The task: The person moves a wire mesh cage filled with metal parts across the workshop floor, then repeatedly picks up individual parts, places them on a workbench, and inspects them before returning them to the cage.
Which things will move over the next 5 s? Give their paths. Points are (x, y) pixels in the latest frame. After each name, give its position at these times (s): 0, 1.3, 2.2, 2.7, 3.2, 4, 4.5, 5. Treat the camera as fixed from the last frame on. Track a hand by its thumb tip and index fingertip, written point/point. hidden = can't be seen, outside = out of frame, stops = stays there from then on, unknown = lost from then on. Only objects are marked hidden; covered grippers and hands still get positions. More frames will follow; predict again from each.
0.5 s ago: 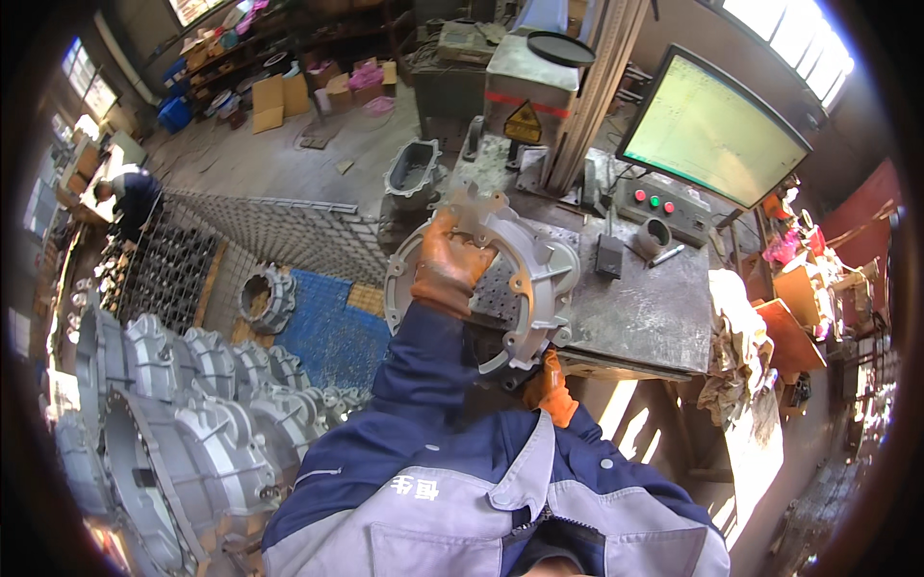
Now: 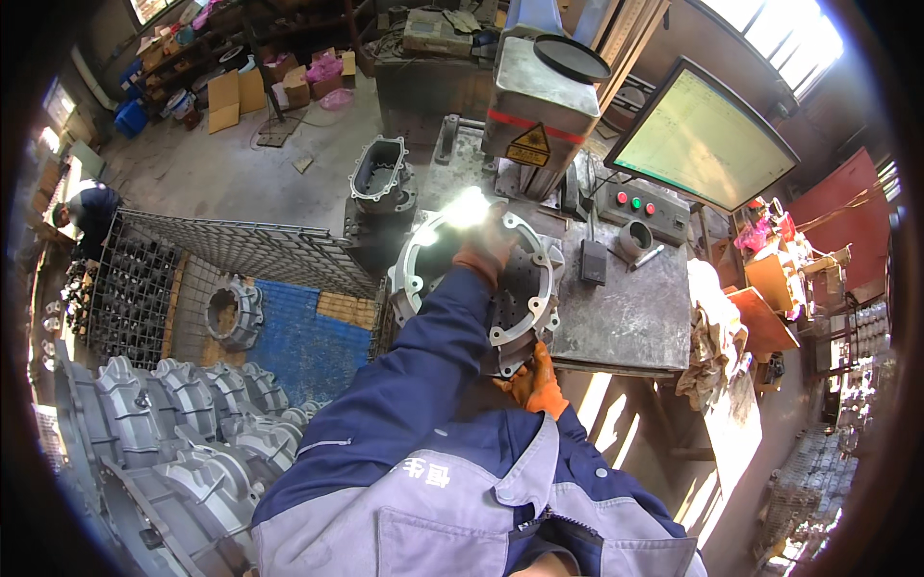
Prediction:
left hand: (498, 211)/(501, 203) (480, 354)/(470, 333) (483, 346)/(465, 332) (483, 350)/(466, 338) (482, 351)/(471, 342) (483, 360)/(480, 345) stops
right hand: (541, 340)/(517, 342) (514, 362)/(514, 366) (591, 302)/(598, 281) (587, 296)/(594, 278) (538, 342)/(538, 313) (534, 343)/(533, 320) stops

